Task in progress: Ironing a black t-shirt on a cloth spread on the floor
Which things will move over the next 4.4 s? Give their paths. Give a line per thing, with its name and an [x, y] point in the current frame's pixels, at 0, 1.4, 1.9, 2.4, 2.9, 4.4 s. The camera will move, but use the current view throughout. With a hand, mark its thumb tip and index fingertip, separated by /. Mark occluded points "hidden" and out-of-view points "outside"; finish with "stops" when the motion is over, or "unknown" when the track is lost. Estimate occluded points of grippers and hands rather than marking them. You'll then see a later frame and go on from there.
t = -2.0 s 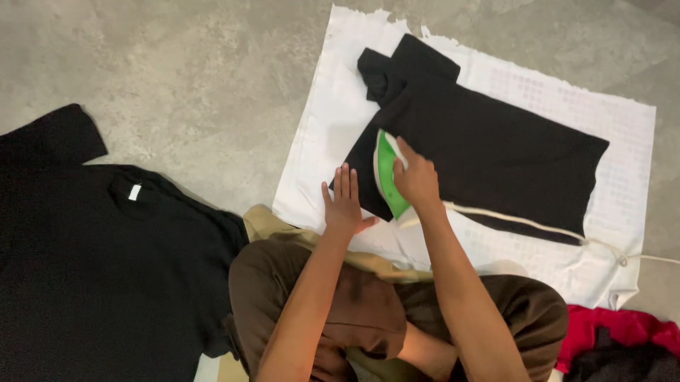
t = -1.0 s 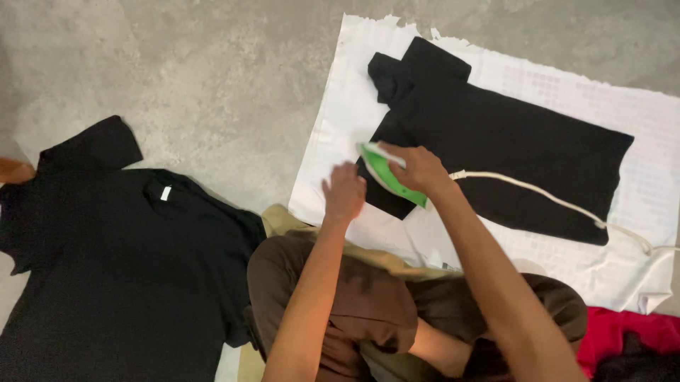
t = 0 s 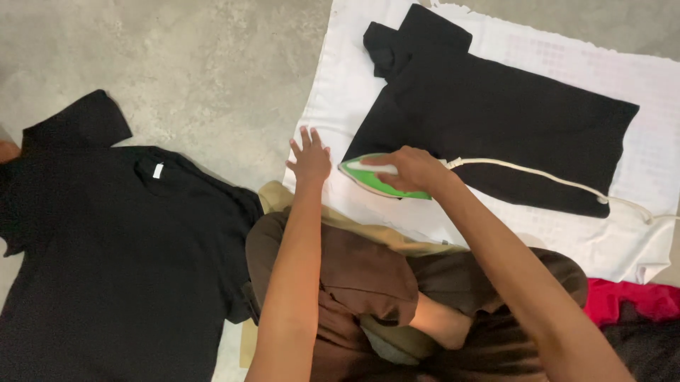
green and white iron: [388, 176] [391, 142] [398, 149] [486, 159] [621, 195] [574, 186]
black t-shirt: [493, 120] [493, 120] [493, 120] [476, 120] [484, 133] [483, 133]
left hand: [324, 150]/[312, 131] [343, 169]/[321, 135] [341, 170]/[321, 132] [330, 166]/[323, 161] [332, 215]/[329, 216] [476, 204]/[490, 189]
right hand: [380, 173]/[364, 159] [389, 121]/[391, 103] [389, 132]/[384, 114] [495, 152]/[494, 123] [636, 183]/[646, 157] [574, 185]/[583, 188]

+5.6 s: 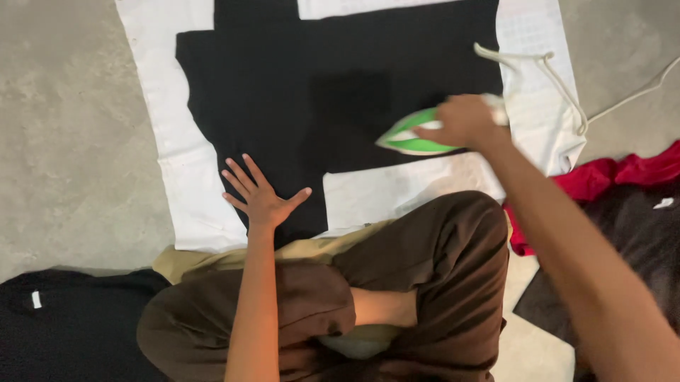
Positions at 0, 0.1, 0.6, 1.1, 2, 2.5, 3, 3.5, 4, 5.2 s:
green and white iron: [430, 131] [388, 133] [465, 121] [341, 131] [356, 115] [407, 101] [319, 104] [291, 125] [275, 127] [269, 122]
left hand: [310, 192]/[245, 157] [309, 190]/[245, 156] [306, 192]/[241, 168] [291, 183]/[235, 138] [292, 182]/[235, 138] [291, 184]/[234, 139] [293, 181]/[229, 140] [245, 172]/[208, 110] [240, 175]/[207, 106] [238, 152]/[197, 102]
right hand: [415, 133]/[445, 130] [369, 138]/[400, 129] [445, 114]/[479, 115] [316, 142]/[350, 127] [332, 118]/[360, 111] [381, 88]/[419, 93] [284, 89]/[330, 87] [260, 129]/[301, 114] [245, 130]/[283, 113] [238, 117]/[279, 108]

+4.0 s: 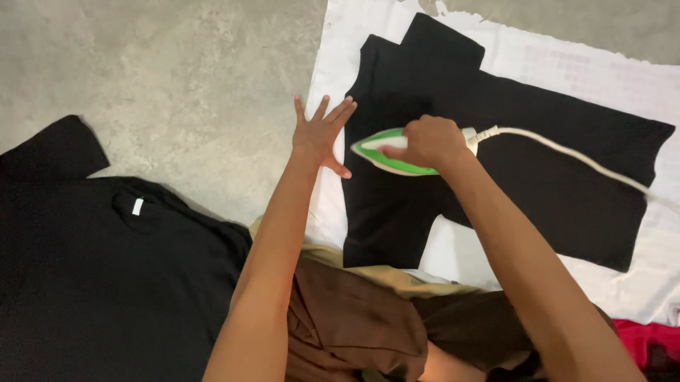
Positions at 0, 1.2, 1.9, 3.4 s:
green and white iron: [407, 151] [404, 144] [614, 210] [565, 236]
left hand: [350, 179]/[354, 103] [357, 156]/[345, 94] [350, 164]/[346, 105] [384, 155]/[389, 124]
right hand: [382, 143]/[418, 140] [383, 128]/[417, 134] [601, 195]/[633, 211] [548, 237]/[571, 244]

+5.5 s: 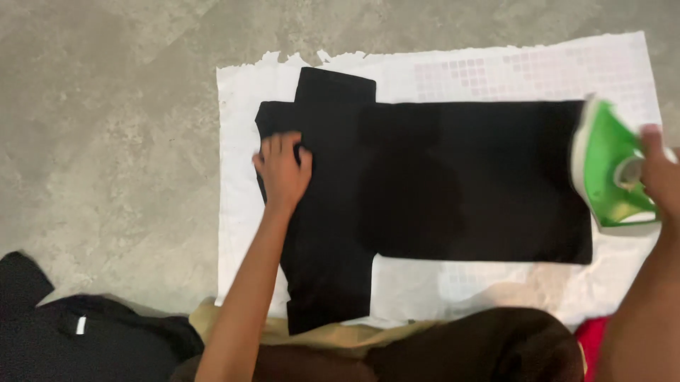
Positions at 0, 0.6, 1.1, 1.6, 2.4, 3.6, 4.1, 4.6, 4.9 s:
green and white iron: [614, 168] [607, 178] [599, 189] [609, 187] [617, 187] [624, 235] [616, 227] [608, 220] [455, 196]
black t-shirt: [414, 180] [414, 172] [378, 168] [385, 173] [385, 174] [404, 171] [405, 185] [418, 175] [418, 175]
left hand: [302, 151]/[298, 139] [286, 33]/[285, 29] outside [482, 153]/[485, 154] [506, 180]/[512, 167] [513, 260]/[525, 241] [533, 311]/[536, 308] [298, 203]/[296, 186] [304, 211]/[289, 182]

